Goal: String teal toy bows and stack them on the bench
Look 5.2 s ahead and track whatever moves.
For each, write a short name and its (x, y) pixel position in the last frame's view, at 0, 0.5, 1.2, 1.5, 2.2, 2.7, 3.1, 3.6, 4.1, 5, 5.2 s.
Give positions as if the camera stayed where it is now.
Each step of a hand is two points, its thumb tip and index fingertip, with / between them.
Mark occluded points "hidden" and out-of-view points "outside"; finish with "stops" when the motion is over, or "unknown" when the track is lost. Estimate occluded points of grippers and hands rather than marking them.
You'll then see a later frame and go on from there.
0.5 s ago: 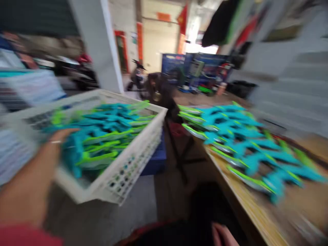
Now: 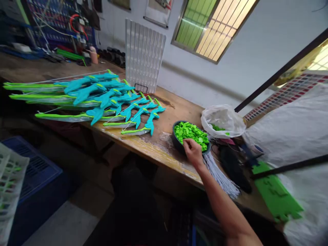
teal and green toy bow: hidden hidden (91, 195) (92, 197) (103, 206) (101, 205) (99, 207) (99, 212) (102, 214) (102, 207) (115, 209)
small green plastic clip: hidden hidden (101, 194) (96, 201) (103, 203) (102, 208) (100, 211) (101, 217) (105, 221) (106, 207) (117, 210)
right hand: (181, 141)/(180, 143) (177, 128)/(179, 130) (105, 198)/(101, 201) (99, 204)/(96, 207) (109, 205)/(104, 207) (112, 204)/(101, 216) (109, 209)/(99, 217) (103, 214)/(103, 198) (102, 220)/(106, 196) (106, 200)/(113, 196) (113, 199)/(114, 215)

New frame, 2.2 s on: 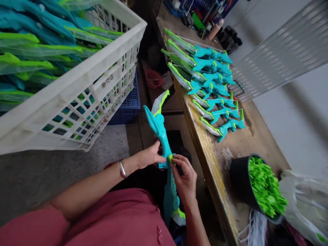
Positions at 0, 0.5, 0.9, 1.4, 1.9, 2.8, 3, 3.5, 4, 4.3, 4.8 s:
teal and green toy bow: (168, 160) (168, 158) (168, 159) (170, 163) (169, 165) (167, 159) (173, 170) (171, 176) (172, 172) (171, 171) (170, 172)
small green plastic clip: (171, 159) (168, 161) (168, 161) (170, 168) (169, 171) (168, 162) (174, 172) hidden hidden hidden hidden
small green plastic clip: hidden hidden hidden hidden hidden hidden hidden hidden hidden (221, 163) (170, 171)
left hand: (169, 161)/(168, 146) (167, 162)/(168, 152) (170, 167)/(169, 153) (171, 171)/(172, 156) (170, 172)/(170, 160) (169, 158)/(169, 154) (170, 166)/(172, 157) (173, 172)/(169, 167) (175, 168)/(166, 167) (169, 173)/(164, 166) (166, 173)/(164, 167)
right hand: (173, 164)/(171, 161) (174, 165)/(167, 166) (173, 167)/(169, 166) (173, 168)/(176, 157) (171, 171)/(173, 155) (172, 158)/(170, 158) (181, 164)/(166, 171) (262, 168)/(264, 171) (272, 169)/(275, 173) (222, 165)/(223, 161) (174, 172)/(170, 169)

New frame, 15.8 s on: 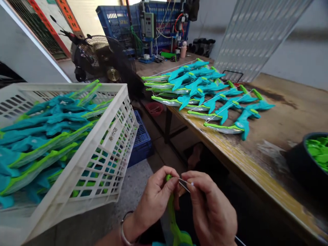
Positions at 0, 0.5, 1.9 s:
teal and green toy bow: (177, 238) (179, 245) outside
white bowstring: (186, 187) (237, 242) (231, 244)
left hand: (178, 177)/(177, 182) (175, 181)/(177, 186) (172, 185)/(170, 192)
right hand: (191, 185)/(185, 189) (178, 180)/(181, 191) (179, 188)/(174, 194)

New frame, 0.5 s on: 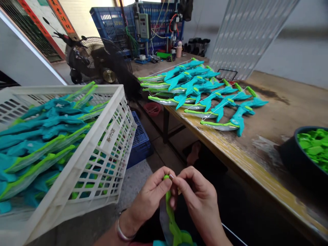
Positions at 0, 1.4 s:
left hand: (173, 178)/(175, 182) (170, 181)/(168, 189)
right hand: (175, 176)/(178, 187) (177, 184)/(172, 190)

